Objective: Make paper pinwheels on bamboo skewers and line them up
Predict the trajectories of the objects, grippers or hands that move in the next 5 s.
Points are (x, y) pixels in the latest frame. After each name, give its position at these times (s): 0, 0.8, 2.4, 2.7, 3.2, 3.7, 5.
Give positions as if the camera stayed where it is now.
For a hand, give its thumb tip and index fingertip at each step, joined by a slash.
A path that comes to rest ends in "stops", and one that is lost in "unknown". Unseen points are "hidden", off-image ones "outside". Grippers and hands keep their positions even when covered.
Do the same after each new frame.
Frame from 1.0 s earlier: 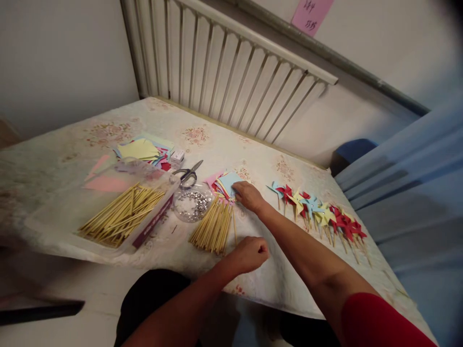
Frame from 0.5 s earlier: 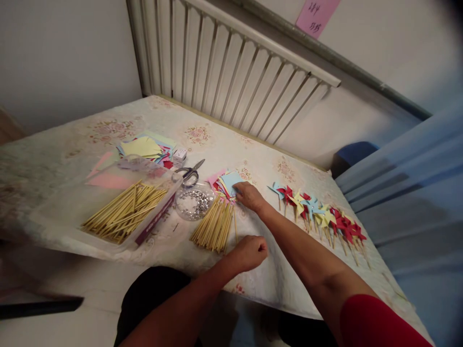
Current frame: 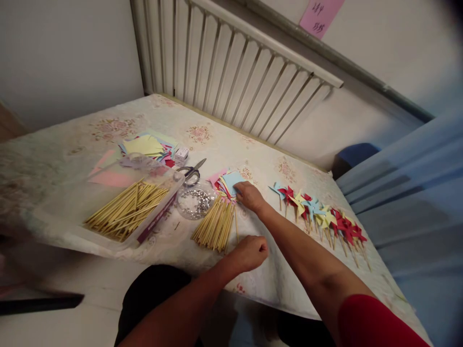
light blue paper square: (233, 181) (233, 182) (272, 185) (273, 206) (266, 217) (270, 220) (282, 224)
left hand: (264, 252)/(264, 255) (263, 252)/(264, 256) (264, 226)/(261, 222) (264, 220)/(264, 212) (260, 219)/(257, 208) (264, 223)/(260, 212) (270, 232)/(268, 232)
right hand: (239, 195)/(234, 190) (237, 195)/(233, 190) (282, 189)/(282, 191) (286, 210)/(286, 209) (279, 224)/(277, 220) (270, 225)/(273, 213) (277, 229)/(279, 224)

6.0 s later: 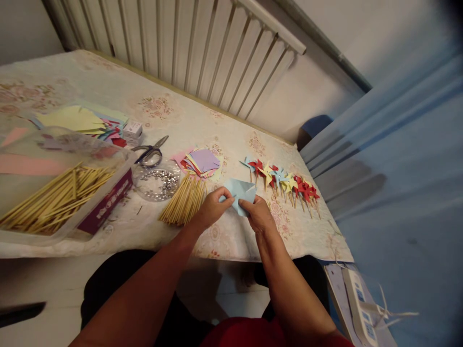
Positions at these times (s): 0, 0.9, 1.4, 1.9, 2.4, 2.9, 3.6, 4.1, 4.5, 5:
light blue paper square: (241, 194) (240, 195) (242, 190) (235, 192) stops
left hand: (233, 199)/(230, 202) (232, 200)/(228, 203) (232, 194)/(230, 188) (233, 199)/(232, 189) (232, 199)/(231, 193) (234, 200)/(234, 195) (232, 197)/(230, 193) (233, 198)/(232, 195) stops
right hand: (238, 201)/(238, 198) (236, 200)/(236, 197) (241, 194)/(242, 189) (235, 196)/(236, 191) (236, 197)/(237, 194) (236, 197)/(238, 192) (247, 208)/(248, 204) (238, 209)/(236, 206) (238, 202)/(237, 207) (236, 202)/(238, 207)

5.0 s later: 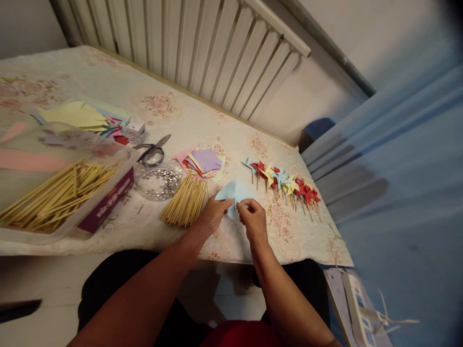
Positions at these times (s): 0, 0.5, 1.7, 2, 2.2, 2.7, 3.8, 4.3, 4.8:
light blue paper square: (234, 195) (235, 195) (234, 196) (234, 195) (234, 195) (235, 196) (240, 209) (241, 197) (233, 202)
left hand: (235, 202)/(234, 199) (235, 202)/(235, 198) (236, 203)/(234, 200) (237, 203)/(236, 200) (238, 203)/(237, 198) (238, 203)/(237, 201) (242, 212)/(240, 213) (235, 198)/(238, 195) (234, 200)/(234, 201)

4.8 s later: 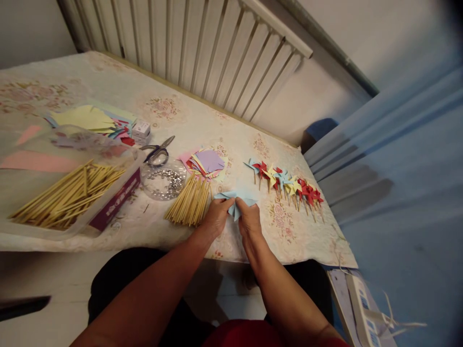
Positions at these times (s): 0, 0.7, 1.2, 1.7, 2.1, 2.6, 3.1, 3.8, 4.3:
right hand: (238, 198)/(238, 194) (254, 209)/(254, 205) (242, 211)/(239, 207) (241, 202)/(240, 208) (241, 201)/(240, 208) (241, 201)/(241, 208) (239, 202)/(239, 208) (245, 201)/(246, 205) (247, 205)/(248, 206)

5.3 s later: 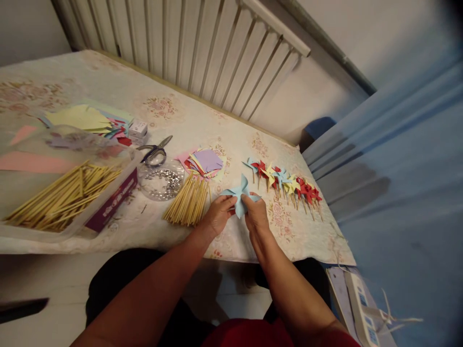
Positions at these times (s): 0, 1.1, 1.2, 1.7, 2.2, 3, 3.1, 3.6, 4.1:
left hand: (237, 197)/(240, 197) (234, 197)/(232, 198) (234, 197)/(231, 198) (234, 197)/(231, 199) (235, 198)/(233, 200) (237, 198)/(233, 202) (236, 198)/(233, 203) (237, 198)/(235, 202) (239, 200)/(238, 200)
right hand: (243, 195)/(245, 196) (251, 203)/(249, 202) (251, 209)/(251, 203) (239, 212)/(234, 210) (238, 203)/(238, 207) (239, 199)/(239, 206) stops

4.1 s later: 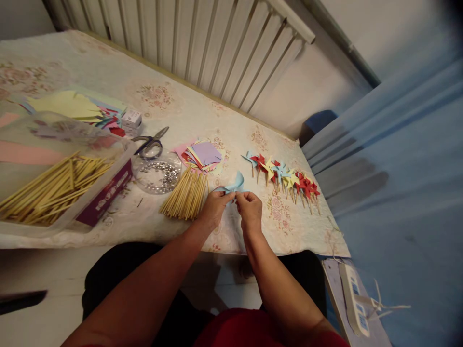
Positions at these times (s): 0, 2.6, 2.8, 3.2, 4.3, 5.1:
right hand: (238, 192)/(238, 200) (156, 177)/(156, 174) (156, 174)/(154, 173) (202, 154)/(195, 153) (249, 221)/(245, 224) (249, 220)/(244, 222)

